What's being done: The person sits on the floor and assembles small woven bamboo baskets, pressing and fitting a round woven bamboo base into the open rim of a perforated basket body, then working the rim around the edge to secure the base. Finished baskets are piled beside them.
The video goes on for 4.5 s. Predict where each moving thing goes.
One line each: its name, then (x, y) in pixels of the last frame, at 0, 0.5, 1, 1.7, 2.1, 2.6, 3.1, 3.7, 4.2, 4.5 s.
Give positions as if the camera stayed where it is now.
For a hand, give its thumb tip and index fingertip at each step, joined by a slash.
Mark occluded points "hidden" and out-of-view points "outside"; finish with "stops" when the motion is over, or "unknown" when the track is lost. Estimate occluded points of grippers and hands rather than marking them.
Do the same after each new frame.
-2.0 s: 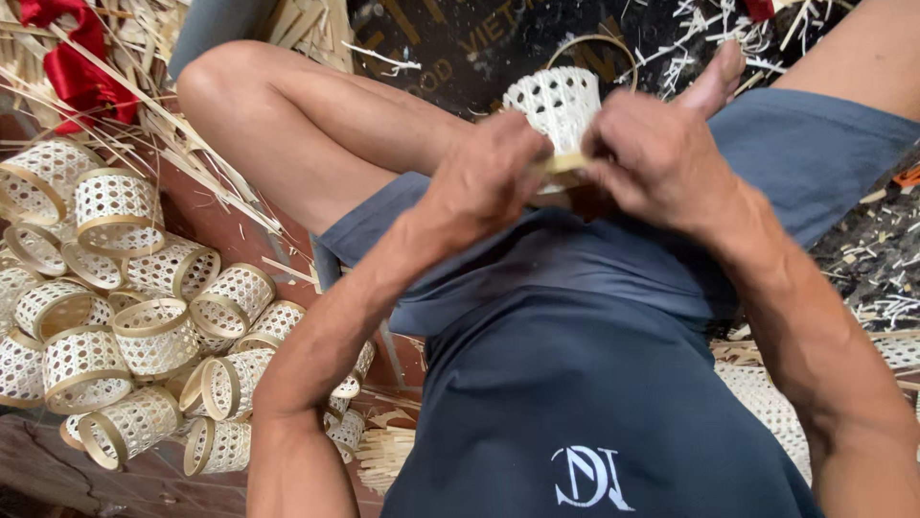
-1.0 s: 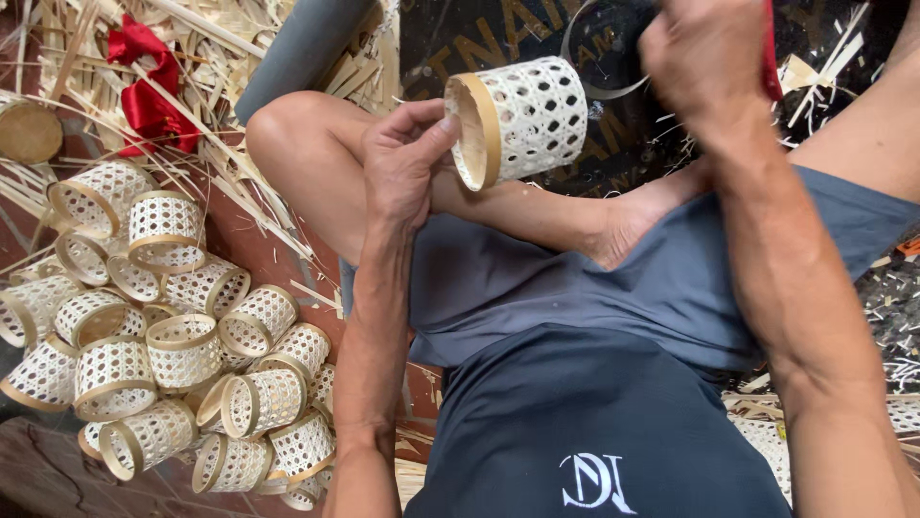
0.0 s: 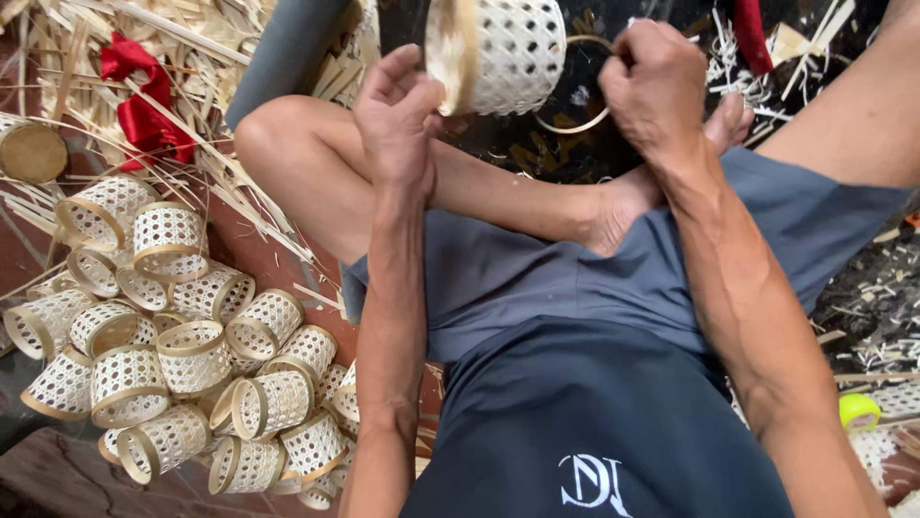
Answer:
perforated woven bamboo basket: (496, 55) (572, 67) (542, 114) (528, 93) (528, 100) (540, 117) (560, 113) (546, 84) (546, 89) (540, 91)
thin bamboo ring: (574, 85) (608, 49) (540, 96) (531, 84) (532, 92) (543, 108) hidden hidden hidden hidden
left hand: (437, 82)/(427, 62) (517, 107)/(519, 89) (519, 135)/(499, 100) (496, 102)/(491, 89) (507, 78)/(510, 59) (487, 95)/(497, 81) (504, 91)/(512, 87) (508, 110)/(493, 77) (507, 96)/(501, 77) (498, 91)/(495, 69)
right hand: (619, 42)/(623, 43) (649, 6)/outside (577, 73)/(584, 65) (565, 49)/(571, 39) (547, 39)/(554, 35) (583, 65)/(584, 54) (608, 50)/(589, 59) (602, 73)/(609, 61) (595, 71)/(600, 67) (593, 70)/(599, 65)

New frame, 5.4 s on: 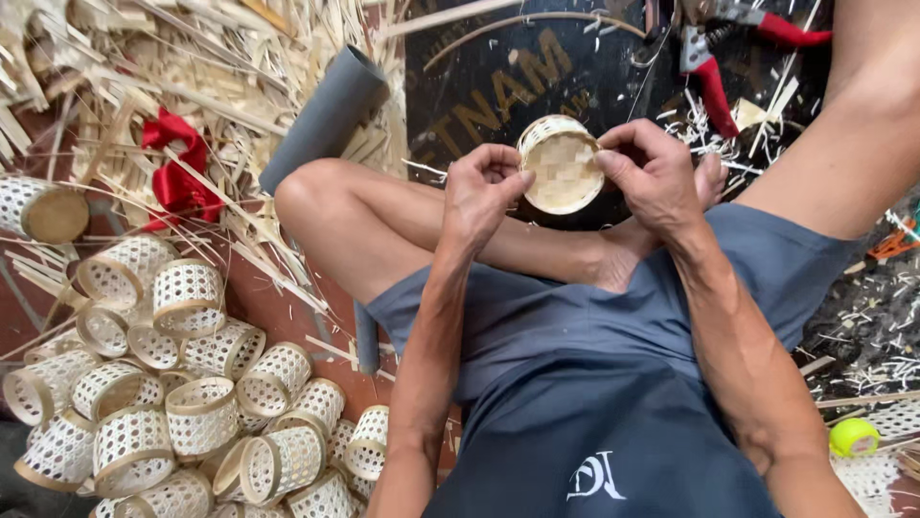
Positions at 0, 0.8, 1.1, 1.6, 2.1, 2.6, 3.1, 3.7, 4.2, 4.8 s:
perforated woven bamboo basket: (559, 165) (552, 166) (549, 174) (565, 163) (565, 163) (565, 163) (565, 163) (555, 130) (552, 125) (551, 121)
curved bamboo strip: (533, 16) (533, 16) (560, 22) (532, 203) (585, 239) (531, 273) (614, 258) (550, 95) stops
left hand: (530, 176)/(522, 164) (516, 169)/(507, 146) (508, 172)/(502, 157) (464, 182)/(467, 151) (467, 205)/(479, 190) (372, 261)/(396, 269) (476, 267)/(486, 278) (542, 199)/(547, 181) (548, 183)/(556, 161) (551, 177)/(558, 154)
right hand: (598, 155)/(600, 145) (598, 97)/(601, 88) (613, 25)/(616, 11) (622, 227)/(604, 224) (736, 169)/(707, 164) (667, 263)/(653, 275) (762, 190)/(718, 189) (596, 199)/(585, 180) (593, 196)/(580, 175) (594, 194)/(575, 172)

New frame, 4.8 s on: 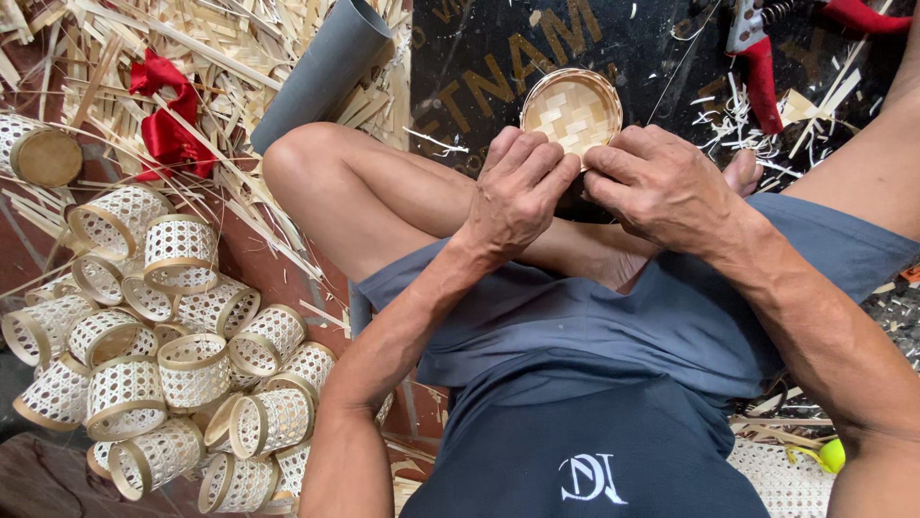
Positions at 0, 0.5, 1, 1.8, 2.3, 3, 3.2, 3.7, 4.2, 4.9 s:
perforated woven bamboo basket: (571, 117) (565, 118) (561, 114) (569, 101) (565, 95) (557, 104) (557, 104) (561, 117) (563, 122) (559, 127)
curved bamboo strip: (572, 76) (567, 76) (567, 78) (572, 71) (567, 70) (527, 87) (523, 89) (526, 97) (529, 99) (521, 113)
left hand: (565, 180)/(576, 154) (554, 171)/(561, 163) (545, 176)/(544, 165) (546, 160)/(553, 152) (541, 161)/(552, 146) (525, 173)/(541, 146) (527, 170)/(540, 147) (549, 173)/(548, 167) (557, 168)/(559, 158) (553, 164)/(562, 148)
right hand: (612, 202)/(593, 175) (581, 184)/(579, 168) (571, 171)/(566, 160) (577, 167)/(577, 153) (593, 175)/(584, 161) (596, 183)/(576, 153) (596, 188)/(573, 151) (578, 177)/(573, 163) (574, 172)/(583, 165) (571, 161)/(587, 162)

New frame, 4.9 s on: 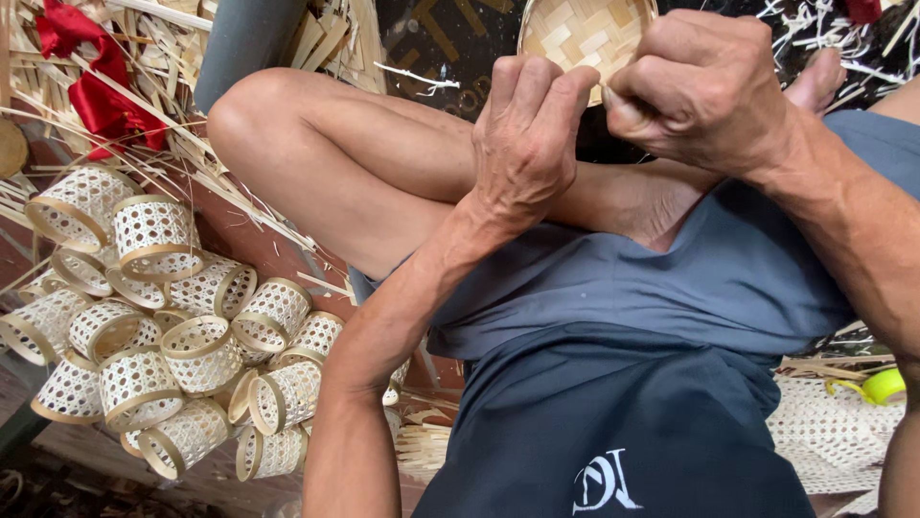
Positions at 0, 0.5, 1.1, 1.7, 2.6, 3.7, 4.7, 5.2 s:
perforated woven bamboo basket: (586, 36) (588, 31) (586, 30) (593, 21) (584, 26) (580, 47) (541, 24) (597, 74)
curved bamboo strip: (529, 20) (532, 11) (530, 9) outside outside outside hidden (617, 100)
left hand: (577, 92)/(590, 67) (578, 92)/(590, 63) (582, 89)/(590, 61) (558, 100)/(585, 72) (580, 101)/(598, 77) (577, 114)/(592, 100) (574, 99)/(601, 88) (579, 108)/(598, 92)
right hand: (602, 86)/(627, 84) (602, 86)/(624, 82) (609, 86)/(626, 84) (608, 94)/(605, 69) (610, 100)/(620, 63) (603, 55)/outside (564, 29)/outside (546, 5)/outside

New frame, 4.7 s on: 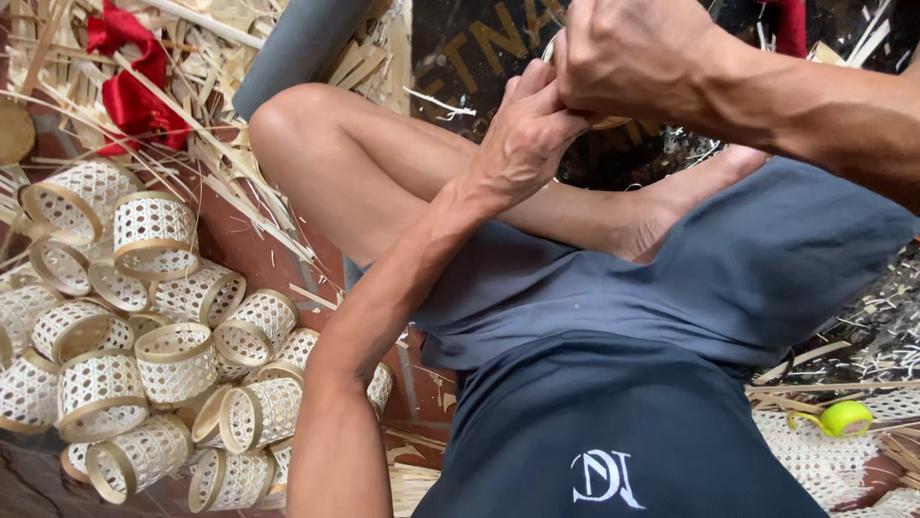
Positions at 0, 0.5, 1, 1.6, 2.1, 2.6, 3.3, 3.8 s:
perforated woven bamboo basket: (561, 60) (603, 101) (598, 71) (599, 71) (601, 64) (606, 69) (610, 79) (595, 43)
curved bamboo strip: hidden (617, 123) (602, 23) (604, 26) (606, 23) (614, 29) (627, 37) outside
red-handled pruning shears: (789, 24) (789, 24) (789, 24) (789, 24) (789, 24) (789, 24) (789, 24) outside
left hand: (581, 124)/(604, 116) (584, 132)/(601, 118) (584, 130)/(602, 115) (583, 130)/(603, 120) (585, 116)/(605, 103) (592, 129)/(606, 116) (594, 139)/(602, 132) (578, 90)/(581, 91)
right hand: (580, 65)/(596, 32) (568, 45)/(581, 25) (632, 43)/(662, 34) (639, 94)/(638, 78) (622, 118)/(620, 117) (621, 121)/(617, 118) (617, 133)/(621, 119) (759, 24)/(786, 2)

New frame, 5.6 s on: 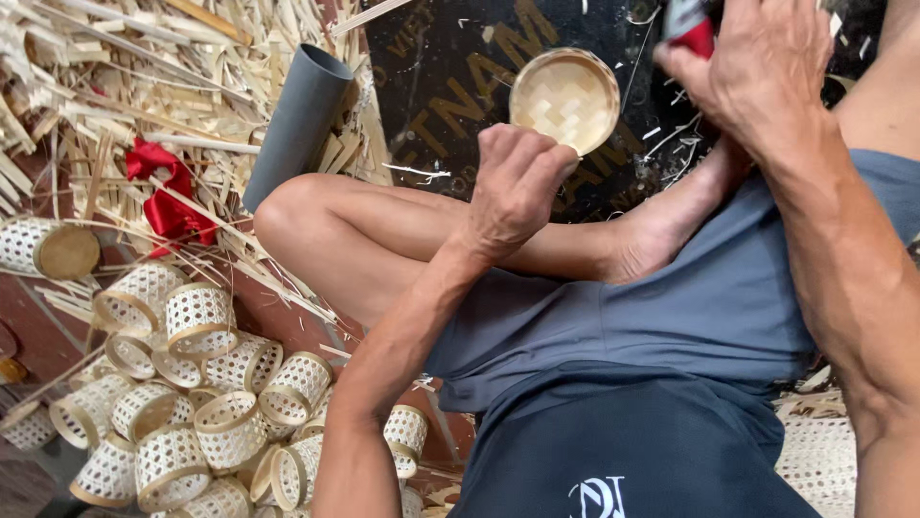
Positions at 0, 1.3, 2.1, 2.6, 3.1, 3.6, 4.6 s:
curved bamboo strip: (565, 56) (565, 47) (571, 56) (567, 58) (542, 68) (559, 61) (555, 55)
red-handled pruning shears: (693, 24) (694, 55) stops
left hand: (574, 161)/(574, 152) (572, 157)/(578, 119) (569, 148)/(577, 116) (573, 147)/(583, 132) (575, 155)/(584, 146) (571, 151)/(584, 138) (538, 162)/(545, 143)
right hand: (682, 47)/outside (594, 144)/(609, 128) (587, 135)/(597, 132) (599, 145)/(601, 132) (609, 142)/(608, 130) (592, 140)/(603, 123) (582, 144)/(579, 134)

